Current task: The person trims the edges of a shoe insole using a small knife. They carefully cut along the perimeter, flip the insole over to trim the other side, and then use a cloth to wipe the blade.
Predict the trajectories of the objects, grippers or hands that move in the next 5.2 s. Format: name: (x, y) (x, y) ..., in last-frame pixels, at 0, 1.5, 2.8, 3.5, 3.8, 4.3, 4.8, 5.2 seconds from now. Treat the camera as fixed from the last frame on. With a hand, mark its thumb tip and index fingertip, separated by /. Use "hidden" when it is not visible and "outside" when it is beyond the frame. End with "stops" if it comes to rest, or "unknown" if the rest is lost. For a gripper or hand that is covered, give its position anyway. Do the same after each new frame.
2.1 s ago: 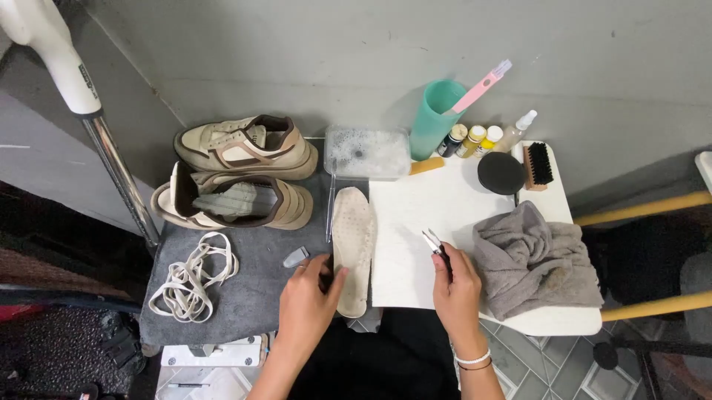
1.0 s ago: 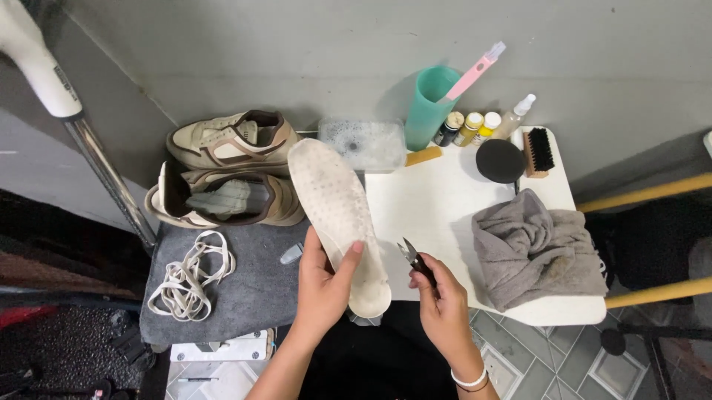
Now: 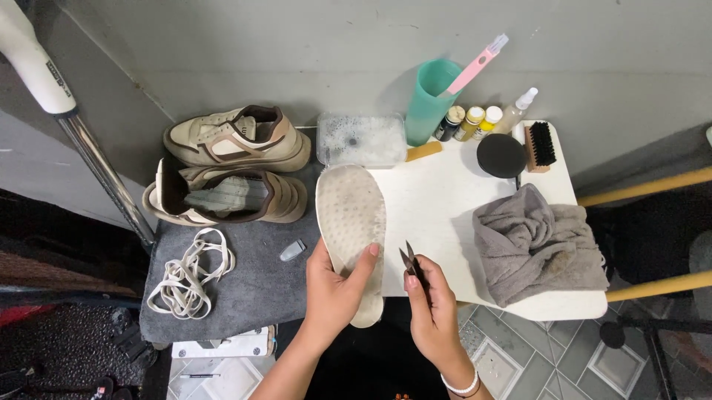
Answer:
off-white shoe insole: (354, 244) (376, 261) (376, 265) (376, 267) (377, 267) (373, 279) (363, 283) (364, 304)
small black thread snips: (414, 267) (415, 236) (415, 239) (420, 240) (417, 240) (434, 244) (430, 240) (438, 237)
left hand: (374, 248)/(362, 228) (397, 267)/(378, 234) (394, 269)/(376, 236) (396, 269)/(377, 234) (397, 271)/(378, 236) (373, 257)/(368, 238) (378, 255)/(371, 263) (372, 275)/(378, 241)
right hand: (410, 278)/(401, 265) (415, 252)/(417, 233) (417, 254)/(409, 241) (421, 252)/(409, 245) (419, 253)/(408, 248) (431, 257)/(427, 237) (428, 255)/(417, 238) (417, 241)/(422, 237)

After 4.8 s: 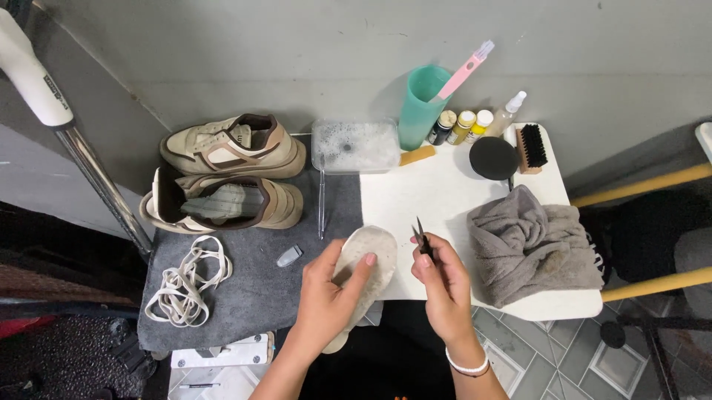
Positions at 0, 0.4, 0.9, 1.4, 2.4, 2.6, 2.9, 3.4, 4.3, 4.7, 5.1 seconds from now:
off-white shoe insole: (358, 287) (360, 307) (335, 315) (303, 284) (301, 288) (299, 288) (304, 295) (306, 306) (310, 310) (307, 309) (298, 291)
small black thread snips: (424, 242) (432, 240) (440, 249) (420, 255) (400, 257) (402, 252) (396, 254) (394, 254) (395, 254) (396, 254) (406, 253)
left hand: (372, 258)/(366, 266) (367, 278)/(373, 245) (395, 303)/(392, 268) (369, 256)/(388, 259) (368, 257)/(372, 266) (367, 257)/(375, 265) (374, 260)/(379, 262) (377, 263)/(385, 261) (376, 262)/(390, 253) (377, 263)/(383, 246) (371, 258)/(371, 251)
right hand: (422, 258)/(411, 241) (411, 243)/(416, 240) (403, 251)/(420, 264) (403, 252)/(394, 258) (400, 274)/(387, 255) (405, 270)/(385, 257) (400, 274)/(379, 269) (398, 273)/(377, 272) (399, 274)/(378, 273) (399, 273)/(380, 273) (410, 269)/(390, 263)

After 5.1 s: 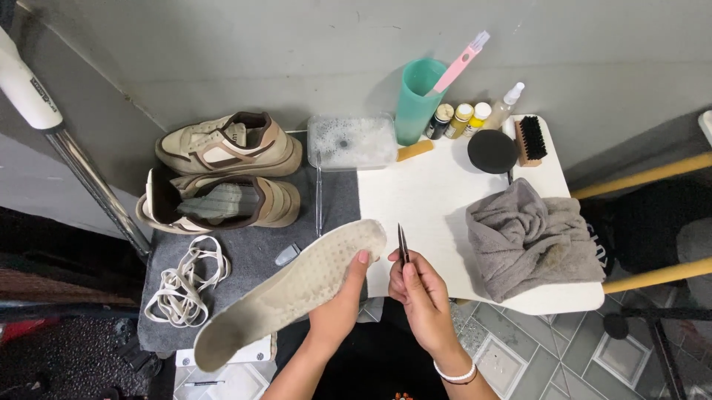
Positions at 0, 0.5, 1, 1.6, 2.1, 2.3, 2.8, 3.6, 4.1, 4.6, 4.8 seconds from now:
off-white shoe insole: (294, 290) (293, 286) (297, 289) (298, 288) (298, 285) (296, 285) (288, 269) stops
left hand: (367, 256)/(367, 248) (367, 255)/(372, 264) (371, 259)/(371, 260) (371, 258)/(373, 250) (370, 256)/(378, 259) (369, 257)/(371, 264) (366, 258)/(375, 265) (369, 260)/(376, 263) (370, 262)/(377, 263) (371, 262)/(372, 263) (370, 262)/(371, 265)

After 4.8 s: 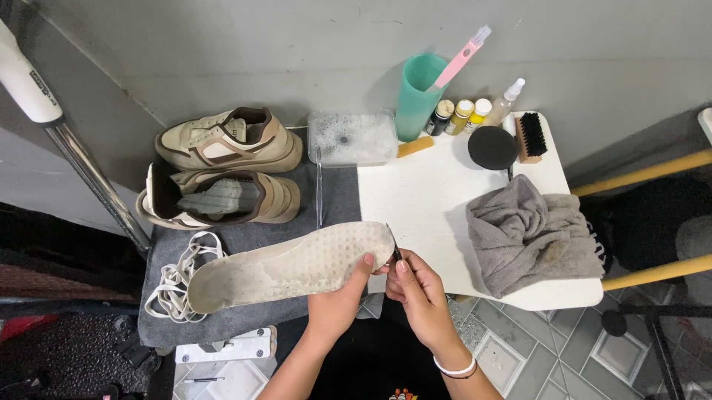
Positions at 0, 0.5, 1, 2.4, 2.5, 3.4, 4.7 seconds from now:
off-white shoe insole: (291, 269) (288, 266) (286, 257) (288, 256) (289, 251) (292, 243) (294, 241)
right hand: (400, 262)/(378, 266) (404, 263)/(386, 265) (401, 265)/(386, 273) (406, 264)/(388, 265) (406, 264)/(387, 267) (403, 265)/(391, 278) (405, 266)/(388, 273)

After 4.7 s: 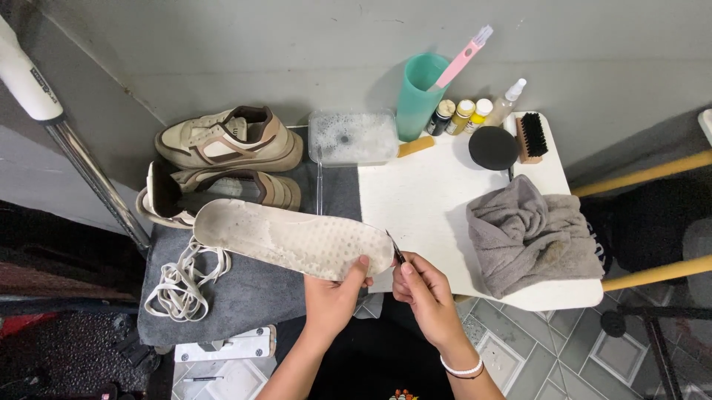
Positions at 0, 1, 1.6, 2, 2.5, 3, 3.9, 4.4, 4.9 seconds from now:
off-white shoe insole: (294, 240) (292, 247) (293, 246) (294, 244) (293, 238) (320, 232) (335, 193) (327, 181) (320, 184)
small black thread snips: (398, 253) (397, 252) (397, 252) (401, 251) (410, 248) (421, 246) (410, 253) stops
left hand: (365, 258)/(367, 271) (366, 257)/(369, 264) (368, 258)/(370, 262) (366, 259)/(368, 270) (355, 248)/(355, 247) (368, 255)/(363, 261) (366, 242)/(349, 225) (378, 239)/(336, 208) (379, 236)/(333, 215)
right hand: (405, 265)/(388, 272) (404, 264)/(386, 267) (404, 264)/(389, 272) (410, 260)/(395, 280) (411, 264)/(395, 243) (418, 259)/(404, 242) (411, 268)/(395, 257) (409, 275)/(391, 278) (407, 271)/(389, 280)

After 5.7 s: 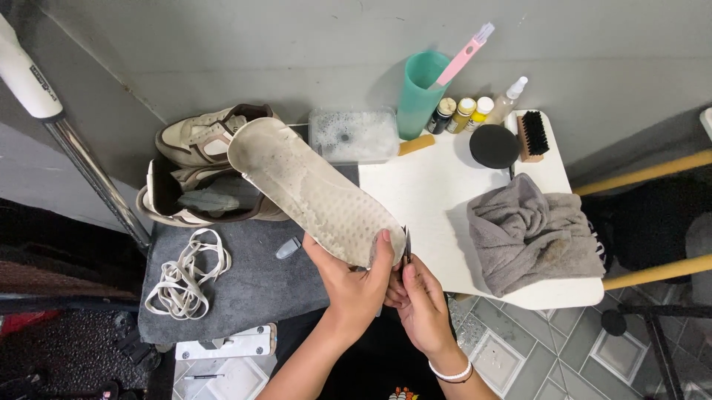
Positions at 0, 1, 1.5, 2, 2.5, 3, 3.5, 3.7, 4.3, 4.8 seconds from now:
off-white shoe insole: (316, 193) (342, 173) (342, 171) (345, 170) (347, 172) (344, 174) (346, 174) (343, 173) (345, 174) (335, 172)
left hand: (385, 236)/(326, 220) (385, 236)/(347, 203) (383, 236)/(341, 193) (385, 235)/(344, 195) (387, 236)/(349, 199) (385, 237)/(348, 203) (385, 237)/(350, 205) (383, 237)/(348, 203) (383, 236)/(350, 203) (378, 234)/(335, 201)
right hand: (408, 267)/(392, 278) (409, 263)/(396, 278) (408, 261)/(391, 270) (406, 263)/(392, 276) (406, 262)/(406, 284) (407, 263)/(393, 276) (408, 261)/(397, 277) (409, 260)/(392, 269) (410, 257)/(394, 267) (402, 266)/(393, 258)

